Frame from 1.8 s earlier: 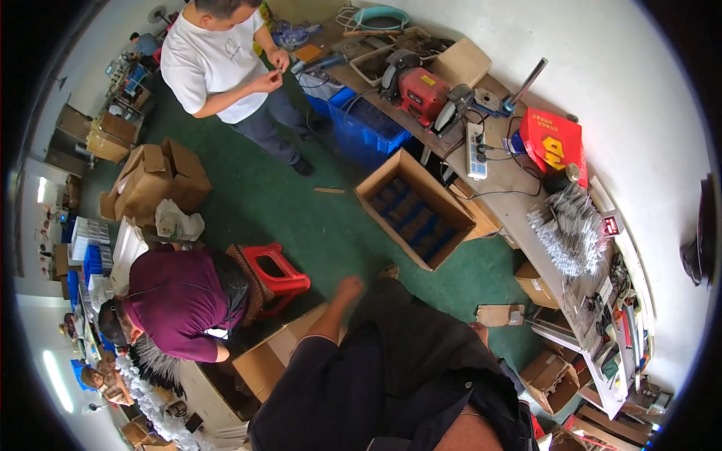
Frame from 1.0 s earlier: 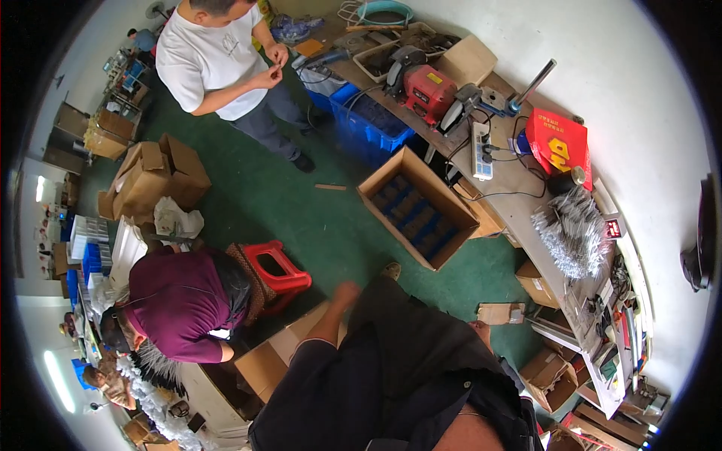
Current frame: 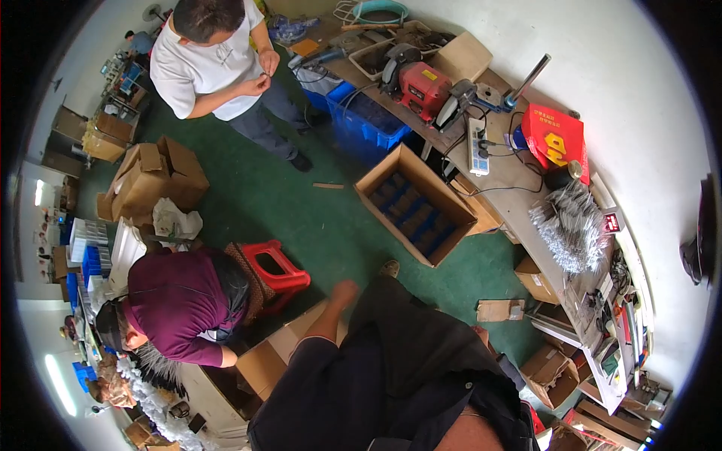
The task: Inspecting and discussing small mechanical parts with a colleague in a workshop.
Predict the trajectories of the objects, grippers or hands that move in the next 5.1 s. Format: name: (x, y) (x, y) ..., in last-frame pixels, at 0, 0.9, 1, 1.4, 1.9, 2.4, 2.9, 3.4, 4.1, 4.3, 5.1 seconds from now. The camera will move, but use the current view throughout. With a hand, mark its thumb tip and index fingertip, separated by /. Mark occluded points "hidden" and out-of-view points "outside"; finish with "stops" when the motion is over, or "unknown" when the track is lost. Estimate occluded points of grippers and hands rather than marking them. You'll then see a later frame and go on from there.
left hand: (354, 288)/(355, 290) (355, 293)/(355, 294) (353, 292)/(353, 294) (354, 292)/(354, 292) (355, 289)/(354, 291) (354, 291)/(352, 292) (353, 291)/(352, 290) (356, 291)/(355, 291) (353, 291)/(351, 290) (354, 288)/(352, 289) (331, 311)/(329, 313)
right hand: (467, 328)/(467, 329) (468, 328)/(468, 329) (467, 328)/(467, 329) (464, 333)/(465, 334) (464, 336)/(463, 338) (464, 335)/(464, 335) (462, 333)/(462, 334) (461, 338)/(463, 336) (467, 330)/(466, 333) (469, 330)/(467, 333) (464, 313)/(463, 312)

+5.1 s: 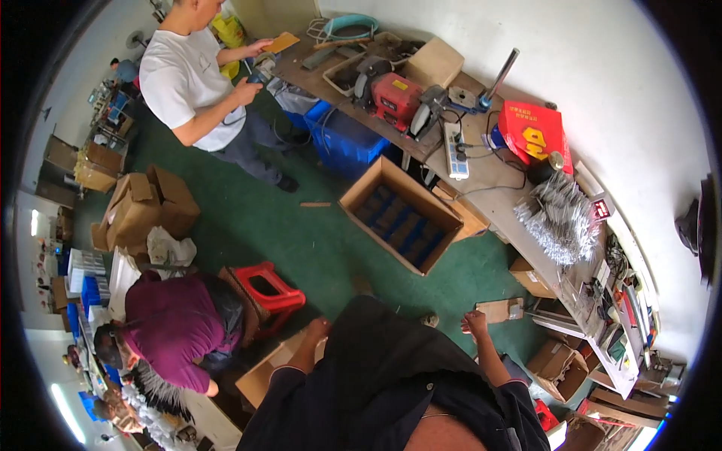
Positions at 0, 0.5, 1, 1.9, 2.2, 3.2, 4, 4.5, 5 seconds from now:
small silver metal part: hidden hidden hidden hidden hidden hidden (286, 34) (241, 22) (237, 25)
left hand: (331, 322)/(329, 324) (278, 271)/(281, 270) (262, 281)/(261, 285) (171, 157)/(173, 158) (170, 137)/(172, 138) (292, 40)/(296, 39) (285, 33)/(288, 32) (242, 22)/(243, 21) (238, 24)/(238, 24)
right hand: (466, 318)/(466, 317) (410, 270)/(413, 273) (333, 192)/(336, 195) (266, 222)/(269, 225) (232, 193)/(234, 195) (199, 128)/(198, 128) (215, 71)/(217, 73) (235, 25)/(237, 27) (235, 26)/(236, 28)

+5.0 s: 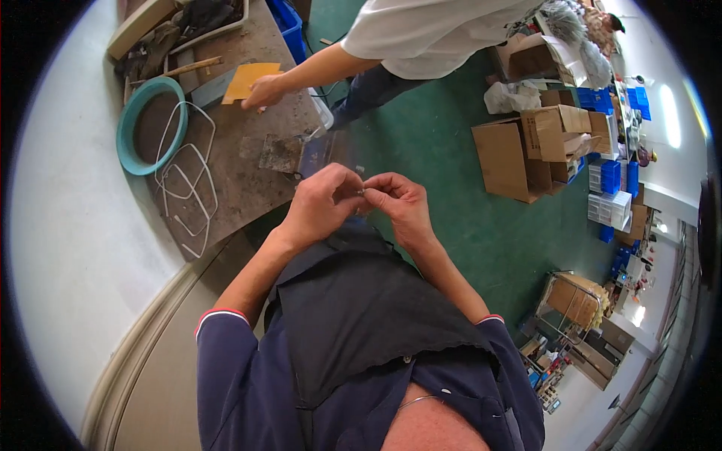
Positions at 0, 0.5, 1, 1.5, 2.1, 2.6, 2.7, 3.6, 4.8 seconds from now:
small silver metal part: (361, 192) (378, 189) (385, 186) (387, 183) (382, 185) (383, 189) (383, 189) (372, 175) (287, 68)
left hand: (356, 197)/(356, 184) (376, 198)/(374, 185) (380, 194)/(379, 183) (381, 192)/(382, 180) (381, 191)/(379, 180) (383, 195)/(380, 184) (383, 195)/(381, 184) (368, 181)/(368, 168) (279, 73)/(287, 63)
right hand: (369, 191)/(367, 185) (386, 192)/(386, 184) (391, 190)/(395, 180) (393, 186)/(396, 175) (393, 187)/(389, 178) (393, 192)/(389, 183) (394, 192)/(391, 183) (382, 177)/(377, 169) (370, 180)/(363, 178)

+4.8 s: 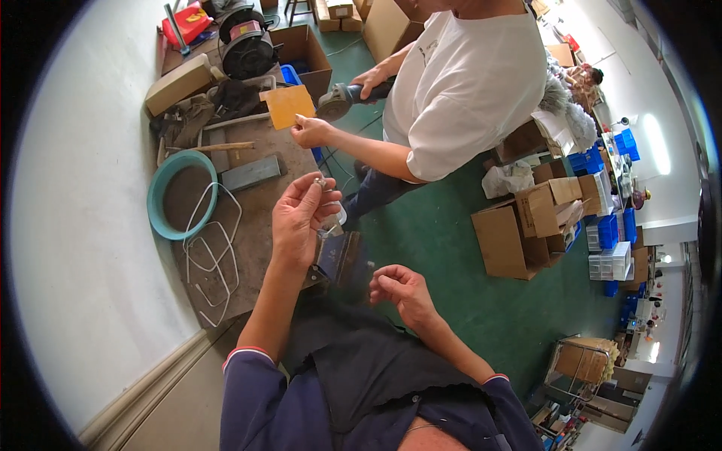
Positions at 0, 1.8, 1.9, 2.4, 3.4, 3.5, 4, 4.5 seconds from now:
small silver metal part: (320, 183) (312, 190) (312, 191) (308, 194) (316, 199) (317, 200) (331, 207) (339, 223)
left hand: (315, 187)/(321, 177) (306, 194)/(311, 183) (306, 194)/(311, 183) (303, 198)/(307, 184) (311, 202)/(312, 188) (313, 203)/(312, 188) (328, 214)/(325, 199) (337, 230)/(334, 215)

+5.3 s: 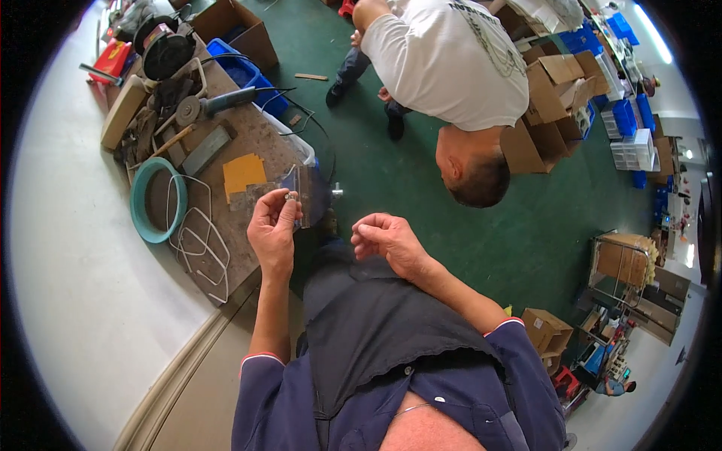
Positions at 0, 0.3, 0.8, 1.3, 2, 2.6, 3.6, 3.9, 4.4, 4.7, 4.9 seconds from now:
small silver metal part: (292, 196) (367, 228) (394, 275) (377, 354) (438, 371) (452, 373) (443, 370) stops
left hand: (294, 201)/(290, 193) (365, 232)/(363, 221) (394, 281)/(392, 270) (372, 357)/(368, 350) outside outside outside (475, 442)/(473, 444) (443, 371)/(436, 367) (443, 369)/(439, 364) (442, 367)/(437, 361)
right hand: (363, 225)/(358, 228) (387, 233)/(380, 237) (401, 274)/(394, 273) (384, 347)/(382, 347) (440, 367)/(439, 367) (456, 370)/(454, 370) (447, 367)/(446, 367) (448, 366)/(445, 367) stops

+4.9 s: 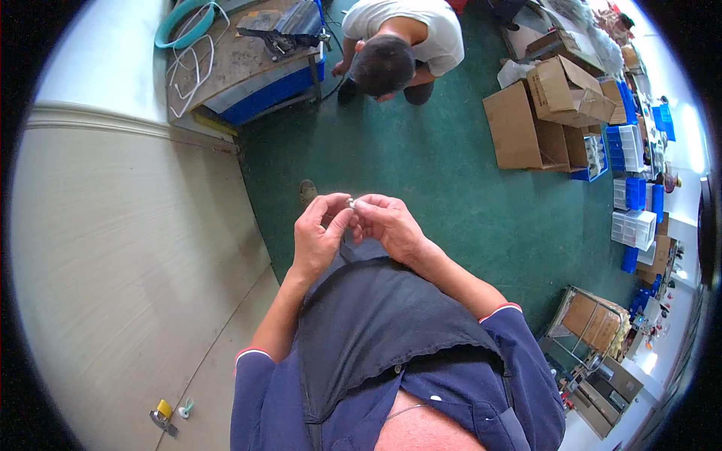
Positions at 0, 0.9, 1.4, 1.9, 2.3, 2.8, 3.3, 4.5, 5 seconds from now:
small silver metal part: (351, 203) (353, 204) (350, 201) (327, 152) (325, 121) (335, 14) stops
left hand: (349, 212)/(346, 198) (347, 211)/(350, 200) (343, 211)/(343, 200) (314, 155)/(315, 149) (295, 105)/(300, 102) (279, 51)/(284, 51) (256, 146)/(256, 145) (244, 161)/(244, 162) (233, 144)/(233, 145)
right hand: (362, 202)/(355, 208) (361, 205)/(353, 208) (356, 202)/(346, 207) (356, 184)/(349, 187) (325, 136)/(320, 141) (300, 106)/(295, 111) (287, 91)/(283, 96) (313, 63)/(308, 69) (294, 38)/(289, 44)

